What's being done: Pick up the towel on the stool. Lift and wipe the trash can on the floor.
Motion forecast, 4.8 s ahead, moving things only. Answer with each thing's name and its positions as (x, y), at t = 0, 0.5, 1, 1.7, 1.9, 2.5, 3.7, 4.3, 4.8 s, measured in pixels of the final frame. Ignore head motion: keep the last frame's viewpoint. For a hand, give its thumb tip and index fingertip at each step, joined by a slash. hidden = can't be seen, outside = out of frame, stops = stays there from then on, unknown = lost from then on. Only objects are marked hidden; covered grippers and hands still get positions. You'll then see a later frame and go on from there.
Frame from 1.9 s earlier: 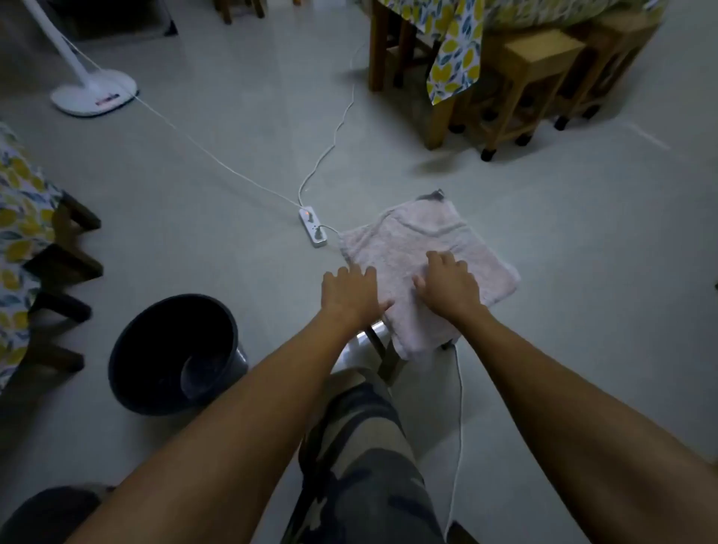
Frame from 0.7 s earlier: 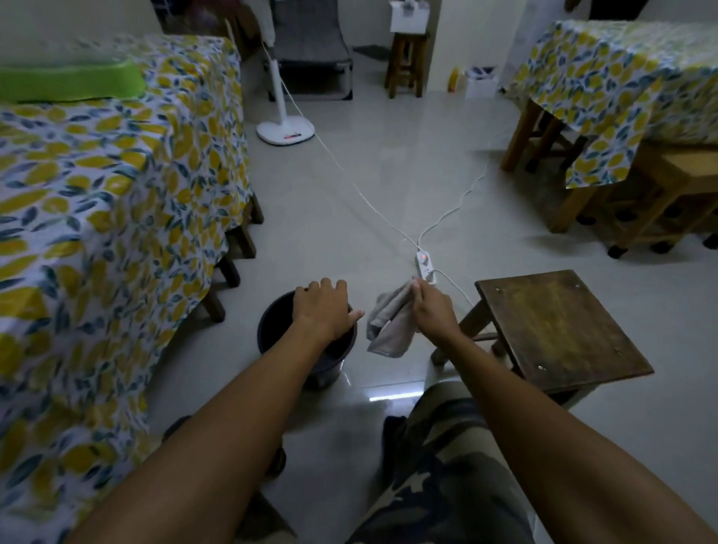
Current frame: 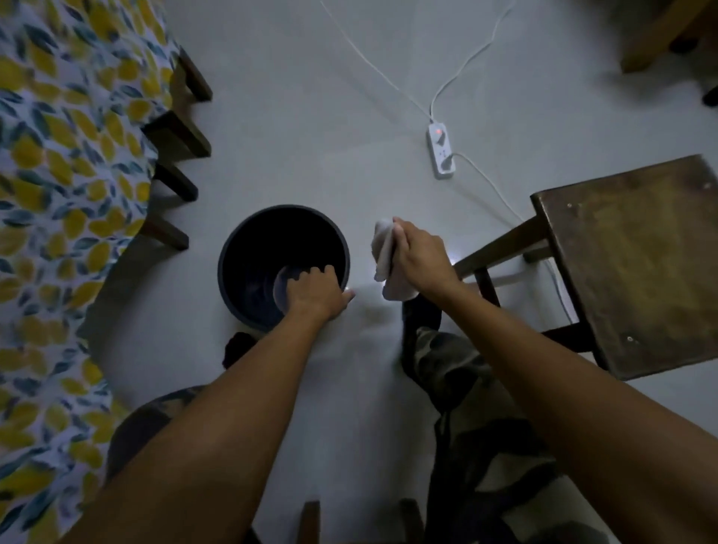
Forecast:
pale pink towel: (389, 260) (389, 252) (383, 238) (358, 251) (337, 264) (340, 272) (369, 272) (378, 274) (371, 266)
black plastic trash can: (283, 268) (279, 268) (320, 274) (336, 280) stops
left hand: (354, 288)/(327, 274) (335, 290)/(333, 276) (300, 258)/(300, 253) (291, 307)/(287, 306) (302, 315)/(271, 257) (313, 318)/(302, 250) (314, 325)/(302, 249) (312, 319)/(302, 242) (313, 318)/(304, 242)
right hand: (399, 223)/(392, 228) (398, 229)/(398, 220) (398, 199)/(391, 194) (369, 225)/(365, 224) (334, 254)/(331, 249) (307, 289)/(316, 262) (353, 252)/(358, 246) (371, 251)/(376, 249) (356, 235)/(355, 246)

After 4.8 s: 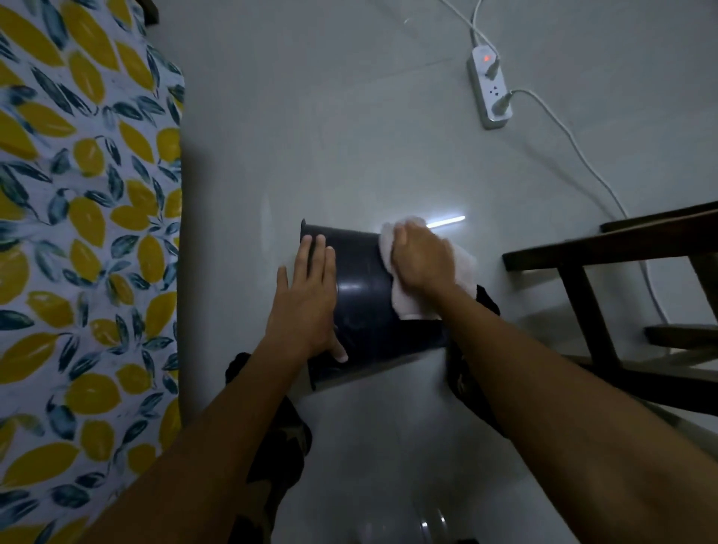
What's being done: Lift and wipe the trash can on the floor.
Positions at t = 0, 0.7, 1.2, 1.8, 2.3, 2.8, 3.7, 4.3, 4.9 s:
pale pink towel: (424, 271) (409, 244) (414, 237) (403, 285) (400, 291) (402, 272) (371, 275) (401, 266) (382, 276)
black plastic trash can: (372, 301) (342, 237) (349, 253) (347, 294) (346, 306) (348, 259) (347, 283) (340, 283) (339, 288)
left hand: (353, 360)/(328, 246) (313, 312)/(308, 241) (347, 294)/(307, 205) (368, 305)/(302, 229) (368, 315)/(305, 239) (358, 298)/(309, 225) (363, 309)/(291, 232) (364, 314)/(292, 234) (371, 331)/(296, 256)
right hand: (402, 228)/(397, 242) (436, 204)/(421, 215) (413, 237)/(415, 217) (359, 274)/(367, 238) (367, 285)/(408, 241) (374, 283)/(409, 237) (335, 278)/(324, 244) (375, 208)/(385, 191) (321, 212)/(331, 219)

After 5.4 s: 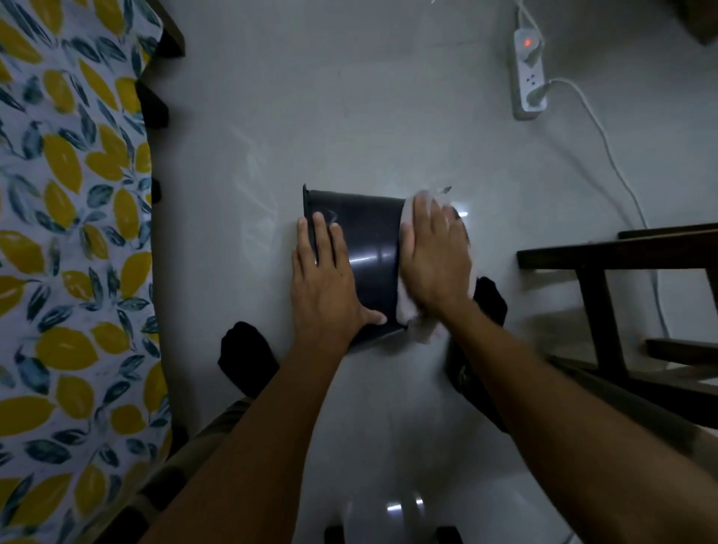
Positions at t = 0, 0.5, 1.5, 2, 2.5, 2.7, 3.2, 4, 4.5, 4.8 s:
pale pink towel: (432, 267) (435, 272) (441, 279) (416, 310) (441, 297) (447, 305) (423, 303) (415, 309) (441, 341) (451, 354)
black plastic trash can: (372, 264) (379, 263) (368, 299) (374, 319) (370, 320) (371, 317) (364, 318) (339, 261) (336, 232) (336, 229)
left hand: (393, 314)/(330, 222) (396, 319)/(337, 233) (371, 332)/(319, 249) (380, 372)/(326, 268) (380, 364)/(327, 260) (377, 363)/(324, 260) (378, 365)/(325, 261) (341, 315)/(352, 214) (447, 286)/(468, 233) unknown
right hand: (410, 225)/(422, 200) (455, 215)/(461, 210) (442, 244)/(448, 224) (362, 300)/(363, 262) (425, 235)/(436, 215) (441, 261)/(461, 238) (370, 234)/(378, 218) (449, 265)/(438, 274) (448, 282)/(433, 294) unknown

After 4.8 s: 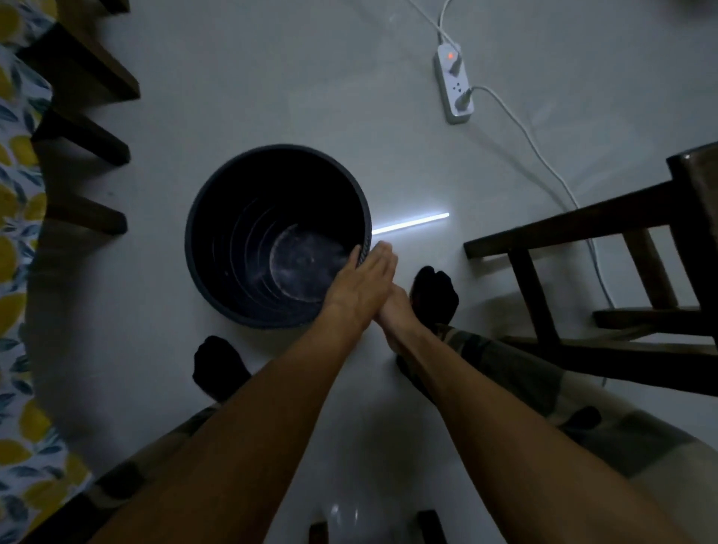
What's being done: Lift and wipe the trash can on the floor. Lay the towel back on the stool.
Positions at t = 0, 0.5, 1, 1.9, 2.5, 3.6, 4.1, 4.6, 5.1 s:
pale pink towel: (387, 339) (394, 359) (406, 393) hidden hidden hidden hidden outside outside

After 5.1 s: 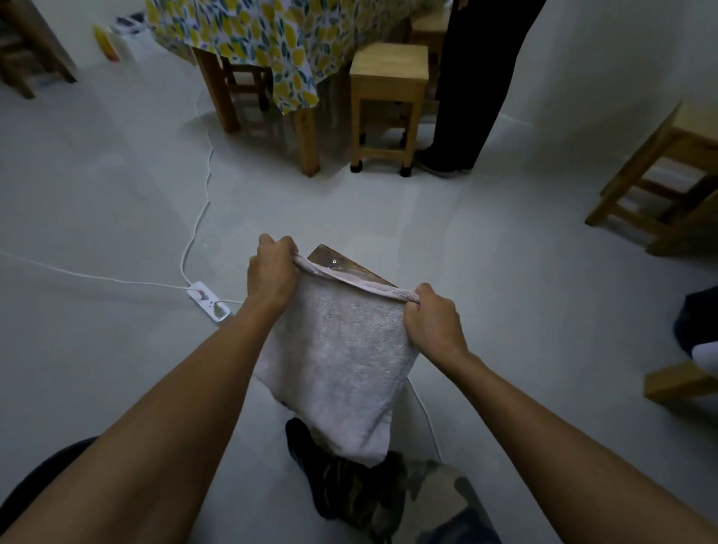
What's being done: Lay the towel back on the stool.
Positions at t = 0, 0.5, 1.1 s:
left hand: (281, 261)/(290, 253) (336, 324)/(323, 296) (332, 334)/(319, 307)
right hand: (418, 299)/(417, 305) (345, 340)/(357, 310) (342, 343)/(357, 310)

